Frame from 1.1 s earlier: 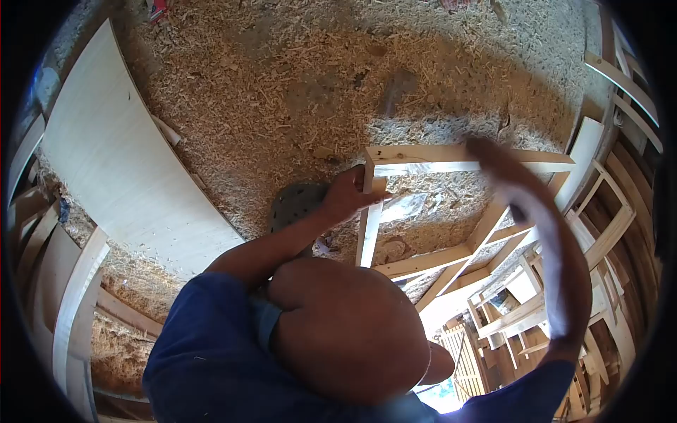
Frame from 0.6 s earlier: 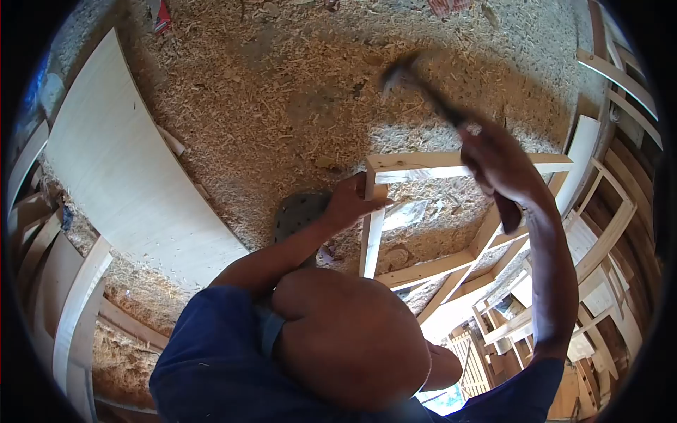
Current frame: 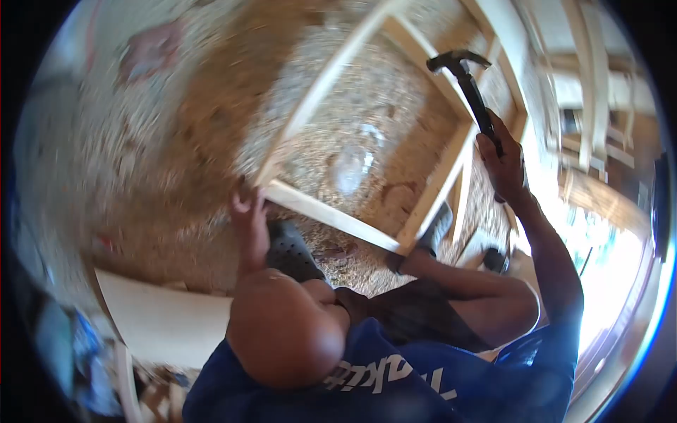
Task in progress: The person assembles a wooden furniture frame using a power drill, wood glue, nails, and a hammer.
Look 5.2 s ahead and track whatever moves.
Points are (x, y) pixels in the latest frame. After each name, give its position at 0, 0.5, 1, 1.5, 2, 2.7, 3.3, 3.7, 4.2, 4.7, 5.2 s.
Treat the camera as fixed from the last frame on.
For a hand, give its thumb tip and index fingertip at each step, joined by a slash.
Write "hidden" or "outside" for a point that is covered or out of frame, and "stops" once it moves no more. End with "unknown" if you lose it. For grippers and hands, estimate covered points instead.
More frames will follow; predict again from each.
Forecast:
claw hammer with black and red handle: (478, 109) (463, 245) (430, 258) stops
red corded power drill: hidden hidden (438, 330) (410, 323) (466, 326) (485, 215) (481, 213) (483, 212) (487, 215) (493, 221) (491, 220)
left hand: (257, 189)/(243, 177) (166, 201)/(160, 192) (544, 165)/(537, 132) (426, 199)/(415, 188) (439, 210)/(428, 190) (428, 202)/(425, 188) (429, 202)/(425, 188) (431, 203)/(426, 191) stops
right hand: (480, 138)/(484, 112) (461, 259)/(471, 252) (441, 284)/(446, 281) (399, 314)/(412, 315) (454, 318)/(451, 317) (479, 230)/(470, 225) stops

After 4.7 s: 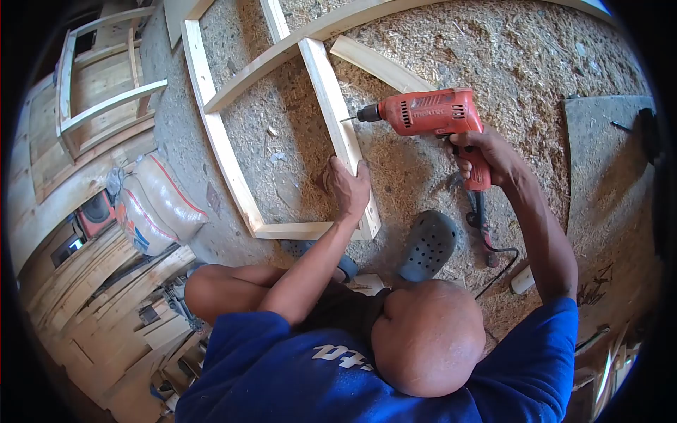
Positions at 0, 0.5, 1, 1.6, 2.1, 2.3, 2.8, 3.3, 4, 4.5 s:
red corded power drill: (434, 114) (438, 113) (449, 123) (447, 122) (445, 122) (445, 124) (435, 123) (443, 120) (473, 158) (554, 136)
left hand: (362, 163)/(343, 161) (362, 161)/(343, 159) (361, 162)/(341, 159) (361, 163)/(341, 161) (362, 161)/(341, 159) (362, 162)/(342, 162) (364, 162)/(343, 161) (361, 162)/(341, 161) (348, 161)/(333, 159) (313, 172)/(307, 163)
right hand: (455, 139)/(447, 136) (466, 137)/(457, 132) (475, 151)/(467, 143) (475, 149)/(465, 141) (471, 148)/(464, 144) (469, 151)/(461, 147) (458, 150)/(452, 142) (472, 145)/(461, 137) (505, 195)/(486, 186) (566, 166)/(552, 141)

